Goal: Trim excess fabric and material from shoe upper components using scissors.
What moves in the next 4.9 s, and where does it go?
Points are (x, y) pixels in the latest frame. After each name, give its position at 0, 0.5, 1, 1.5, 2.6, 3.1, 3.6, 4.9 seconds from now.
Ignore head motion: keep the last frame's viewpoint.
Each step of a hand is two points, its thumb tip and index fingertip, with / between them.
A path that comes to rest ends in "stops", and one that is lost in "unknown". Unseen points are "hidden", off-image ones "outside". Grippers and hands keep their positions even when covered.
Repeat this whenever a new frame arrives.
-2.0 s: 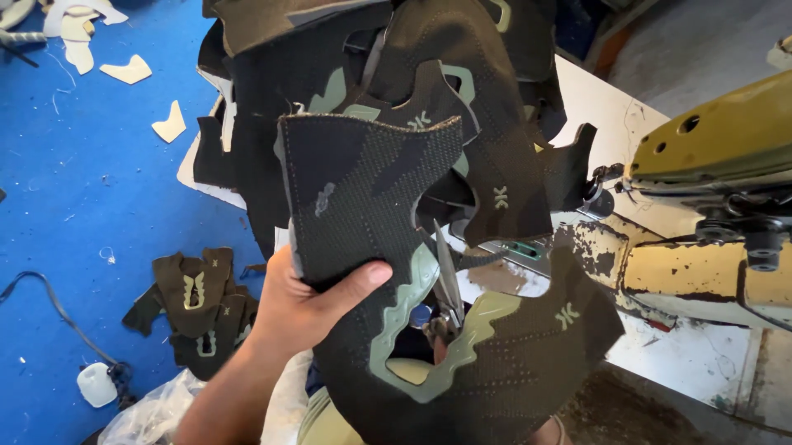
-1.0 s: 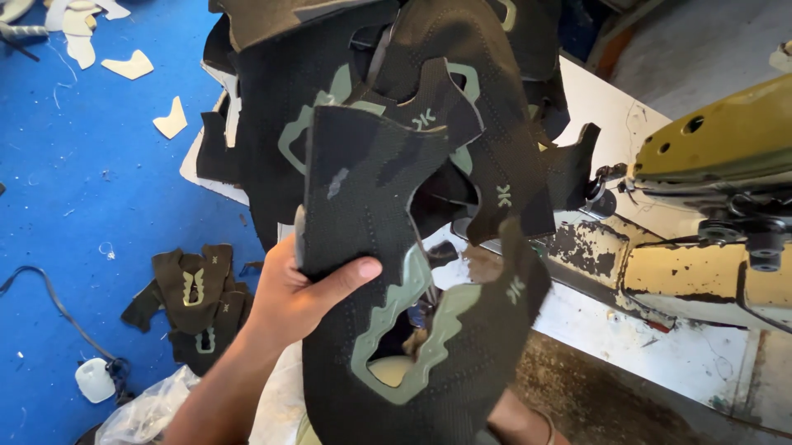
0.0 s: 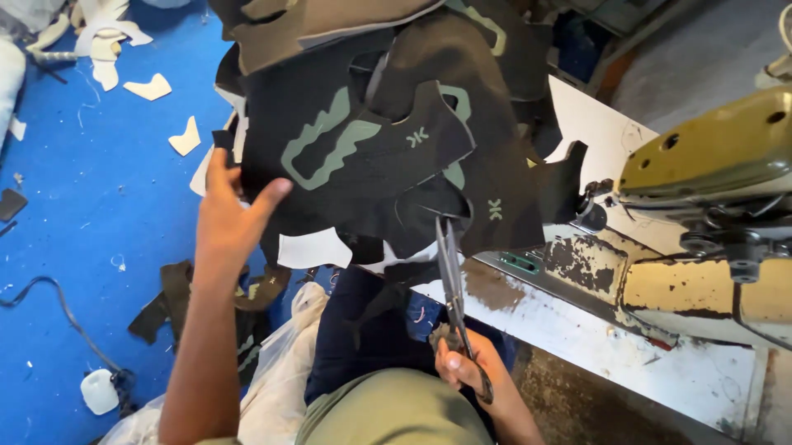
metal scissors: (454, 303) (507, 307) (541, 295) (568, 244) (461, 308) (466, 294) (471, 277) (456, 320)
black shoe upper with green trim: (334, 142) (314, 247) (384, 314) (397, 235) (378, 185) (391, 187) (396, 195) (411, 217)
left hand: (281, 187)/(213, 154) (219, 345)/(126, 255) (374, 285)/(396, 229) (359, 282)/(361, 258) (399, 261)/(400, 239) (417, 281)/(416, 254) (426, 289)/(425, 260) (386, 265)/(387, 245)
right hand: (452, 354)/(451, 366) (464, 350)/(475, 339) (471, 319)/(505, 298) (512, 275)/(511, 276) (447, 434)/(426, 369) unknown

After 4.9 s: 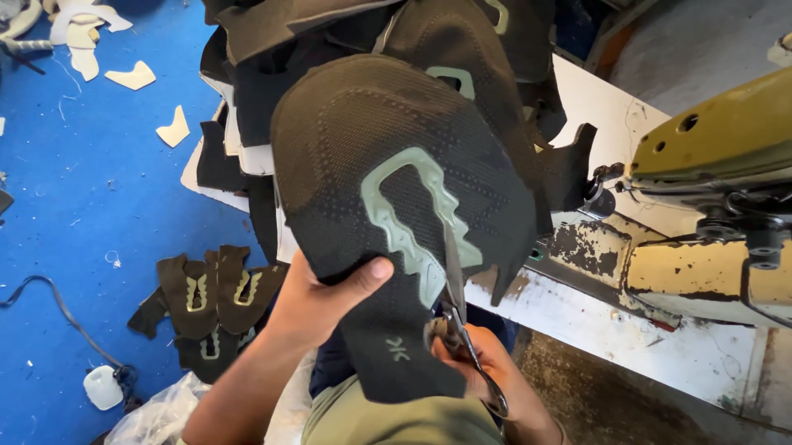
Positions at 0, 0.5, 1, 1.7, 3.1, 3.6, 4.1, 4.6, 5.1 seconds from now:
metal scissors: (455, 315) (448, 326) (456, 334) (458, 338) (454, 330) (453, 331) (458, 298) (460, 304) (457, 304)
black shoe upper with green trim: (406, 216) (412, 213) (434, 238) (447, 256) (439, 262) (434, 262) (431, 255) (442, 258) (441, 267)
left hand: (382, 266)/(381, 244) (374, 259)/(376, 233) (401, 285)/(405, 260) (413, 290)/(421, 237) (405, 281)/(406, 243) (396, 284)/(392, 249) (403, 282)/(393, 223) (410, 282)/(399, 235) (410, 285)/(400, 231)
right hand: (441, 364)/(447, 361) (434, 379)/(462, 383) (438, 381)/(441, 366) (433, 383)/(425, 347) (437, 374)/(424, 351) (444, 386)/(418, 330) (433, 375)/(415, 314) (444, 381)/(406, 341) (454, 373)/(424, 322)

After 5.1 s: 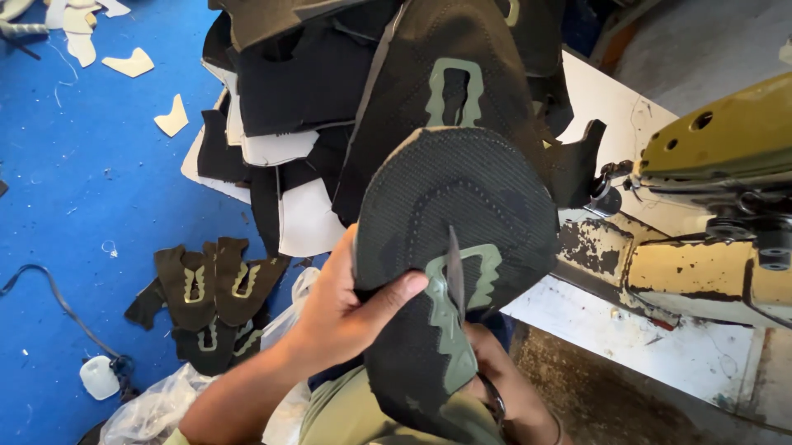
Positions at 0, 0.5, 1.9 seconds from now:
metal scissors: (459, 303) (452, 321) (468, 280)
black shoe upper with green trim: (445, 266) (428, 266) (455, 261)
left hand: (414, 284)/(404, 229) (408, 279)/(397, 243) (412, 316)/(401, 207)
right hand: (456, 372)/(425, 320) (437, 374)/(414, 338) outside/(403, 433)

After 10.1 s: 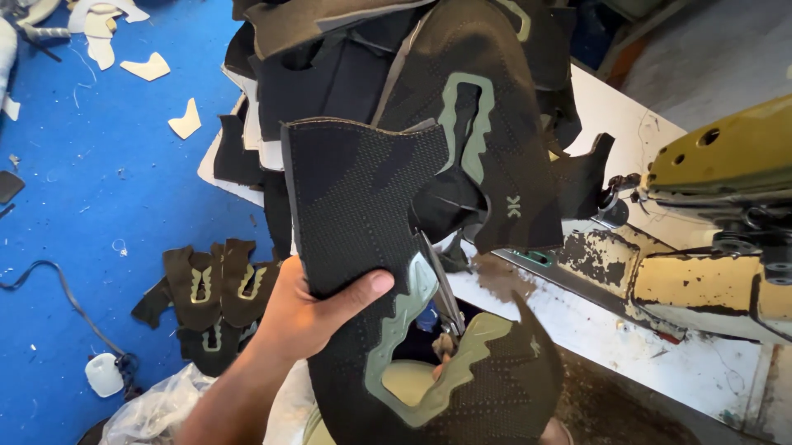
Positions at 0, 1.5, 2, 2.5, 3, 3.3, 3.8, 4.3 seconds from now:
metal scissors: (447, 303) (413, 270) (382, 244) (440, 310) (482, 312) (487, 312) (471, 304) (466, 313)
black shoe upper with green trim: (396, 315) (375, 317) (323, 314) (242, 267) stops
black shoe upper with green trim: (473, 117) (473, 117) (473, 117) (473, 117) (499, 146) (438, 155) (172, 337) (238, 320)
left hand: (380, 284)/(382, 272) (360, 289)/(362, 281) (274, 304)/(256, 278) (179, 287)/(127, 281) (444, 166)/(397, 86) (404, 227)/(391, 190) (139, 333)/(127, 302) (354, 57)/outside
right hand: (506, 370)/(466, 340) outside/(391, 436) (416, 362)/(409, 356) (433, 352)/(451, 366) (465, 353)/(472, 369) (467, 350)/(474, 366) (456, 342)/(462, 359) (452, 350)/(462, 364)

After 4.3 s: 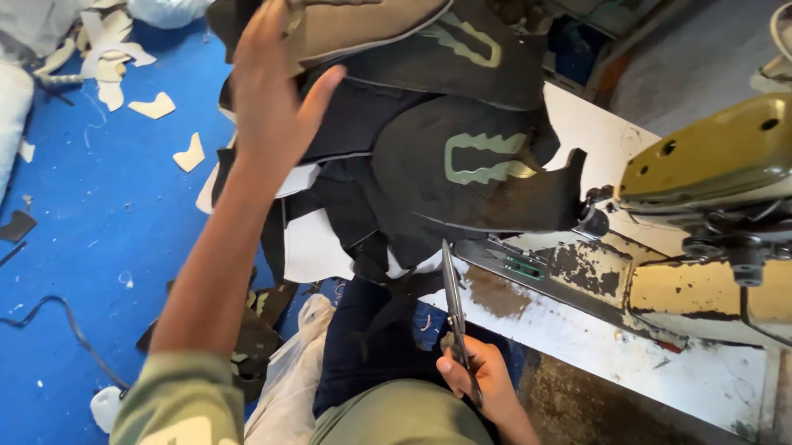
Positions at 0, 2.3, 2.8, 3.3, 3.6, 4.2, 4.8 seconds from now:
metal scissors: (457, 321) hidden hidden (466, 293) (466, 311) (445, 332) (439, 334)
black shoe upper with green trim: (353, 25) (356, 211) (356, 208) (373, 218) (390, 224) (396, 222) (399, 223)
left hand: (337, 80)/(274, 19) (389, 282)/(384, 259) (391, 282)/(387, 253) (386, 275)/(389, 252) (395, 286)/(398, 272) (364, 267)/(366, 262) (366, 261)/(367, 233)

